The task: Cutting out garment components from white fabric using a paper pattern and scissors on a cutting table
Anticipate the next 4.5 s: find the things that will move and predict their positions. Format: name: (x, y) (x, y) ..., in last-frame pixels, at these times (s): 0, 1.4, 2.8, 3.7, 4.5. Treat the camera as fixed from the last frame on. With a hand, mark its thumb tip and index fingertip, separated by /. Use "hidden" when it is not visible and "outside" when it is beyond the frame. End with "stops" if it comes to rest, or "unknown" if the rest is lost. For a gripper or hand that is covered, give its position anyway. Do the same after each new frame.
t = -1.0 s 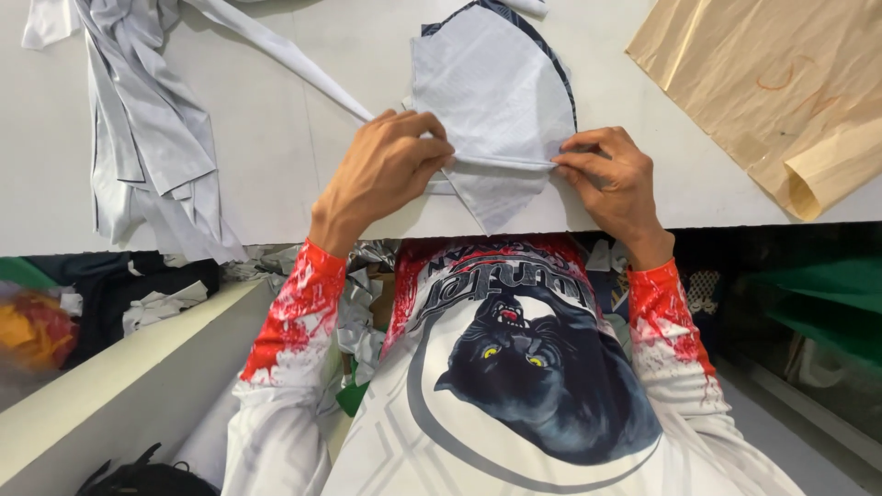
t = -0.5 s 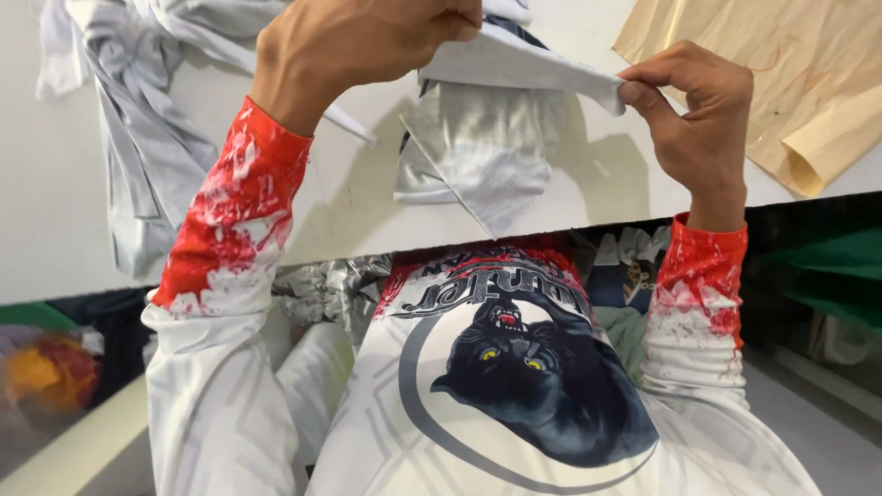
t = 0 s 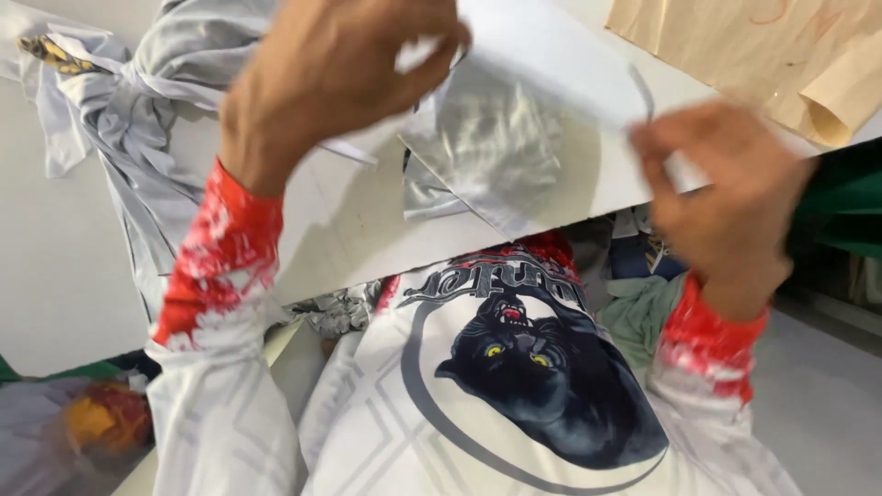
light grey cut fabric pieces with dark edging: (551, 55) (497, 86) outside (507, 48) (504, 66)
left hand: (451, 66)/(453, 66) (422, 109)/(435, 120) (416, 31)/(421, 30) (470, 106)/(472, 98) (452, 119)/(459, 97)
right hand: (626, 130)/(633, 136) (576, 122)/(588, 128) (635, 10)/outside (556, 83)/(559, 72) (514, 194)/(523, 194)

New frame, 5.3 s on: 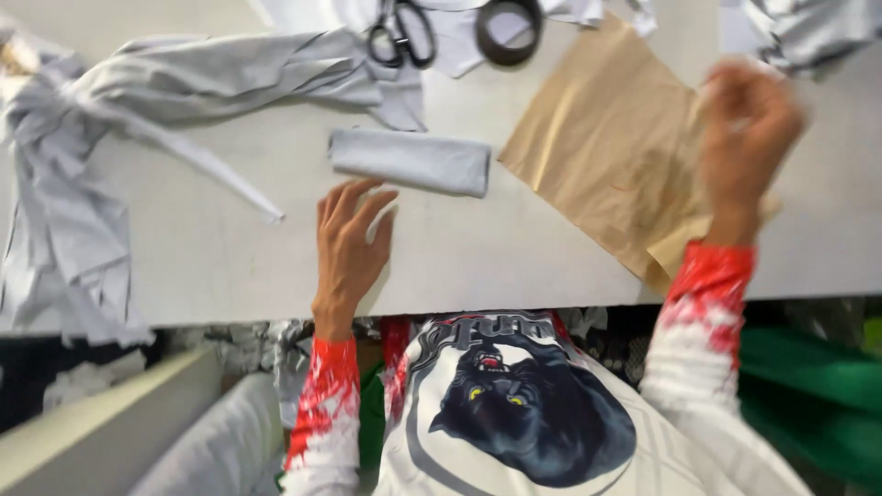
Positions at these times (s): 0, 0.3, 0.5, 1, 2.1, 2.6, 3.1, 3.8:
light grey cut fabric pieces with dark edging: (409, 161) (414, 163) (413, 212) (264, 227) (47, 102) (51, 75) (55, 48) (21, 63)
long white fabric tie strip: (190, 154) (190, 154) (190, 154) (190, 154) (74, 150) outside outside outside
left hand: (385, 207)/(392, 192) (396, 186)/(397, 173) (394, 233)/(392, 222) (278, 237)/(270, 210) (92, 98)/(68, 65) (62, 50)/(46, 67) (7, 1)/outside (15, 68)/(11, 55)
right hand: (713, 77)/(708, 78) (431, 198)/(429, 151) (421, 229)/(418, 195) (281, 228)/(266, 206) (88, 197)/(111, 195) outside outside outside

